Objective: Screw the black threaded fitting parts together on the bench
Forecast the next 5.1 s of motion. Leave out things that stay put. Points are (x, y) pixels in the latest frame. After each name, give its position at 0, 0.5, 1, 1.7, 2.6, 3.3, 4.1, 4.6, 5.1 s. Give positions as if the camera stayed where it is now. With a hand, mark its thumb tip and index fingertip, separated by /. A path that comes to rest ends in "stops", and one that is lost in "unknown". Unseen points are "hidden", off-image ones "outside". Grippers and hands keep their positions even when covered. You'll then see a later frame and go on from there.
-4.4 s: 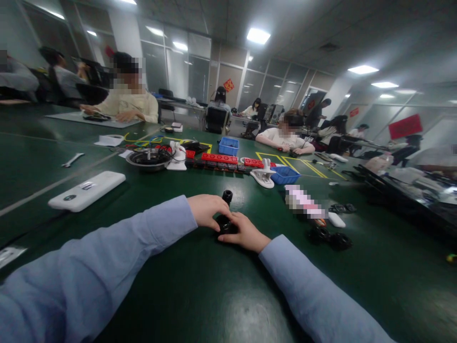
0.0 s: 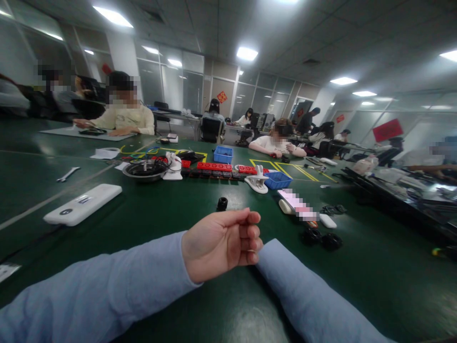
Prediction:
left hand: (246, 211)/(256, 219) (251, 215)/(251, 224) (219, 181)/(202, 201) (217, 240)/(225, 226) (232, 236)/(217, 228) (230, 215)/(212, 215) (226, 217)/(235, 207) (213, 232)/(227, 229) (215, 233)/(226, 226)

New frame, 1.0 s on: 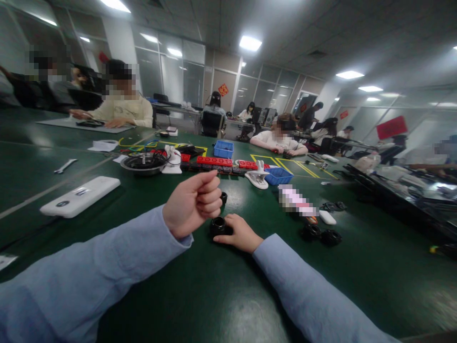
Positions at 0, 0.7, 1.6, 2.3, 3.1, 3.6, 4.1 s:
left hand: (218, 174)/(200, 194) (215, 234)/(224, 221) (231, 231)/(216, 222) (229, 209)/(211, 209) (225, 212)/(235, 202) (212, 227)/(226, 223) (214, 227)/(225, 220)

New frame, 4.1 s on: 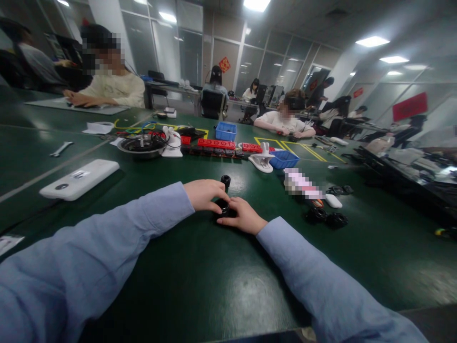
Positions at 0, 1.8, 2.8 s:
left hand: (218, 210)/(229, 203) (237, 208)/(219, 197) (213, 220)/(231, 212)
right hand: (217, 222)/(221, 212) (217, 221)/(221, 212) (218, 232)/(216, 217)

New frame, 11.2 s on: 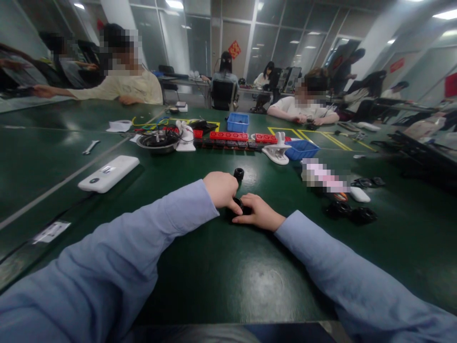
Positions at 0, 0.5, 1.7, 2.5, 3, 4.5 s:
left hand: (242, 213)/(227, 200) (251, 207)/(227, 197) (229, 210)/(244, 203) (231, 210)/(241, 201) (235, 209)/(235, 199) (244, 204)/(229, 190)

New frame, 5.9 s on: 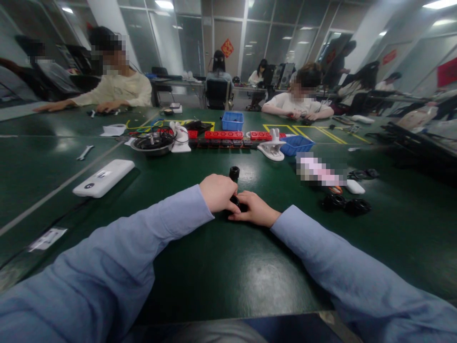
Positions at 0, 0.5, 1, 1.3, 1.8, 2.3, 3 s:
left hand: (238, 211)/(231, 197) (245, 204)/(224, 197) (248, 199)/(223, 195) (241, 202)/(228, 188) (226, 210)/(239, 198) (229, 209)/(237, 200) (237, 209)/(228, 198)

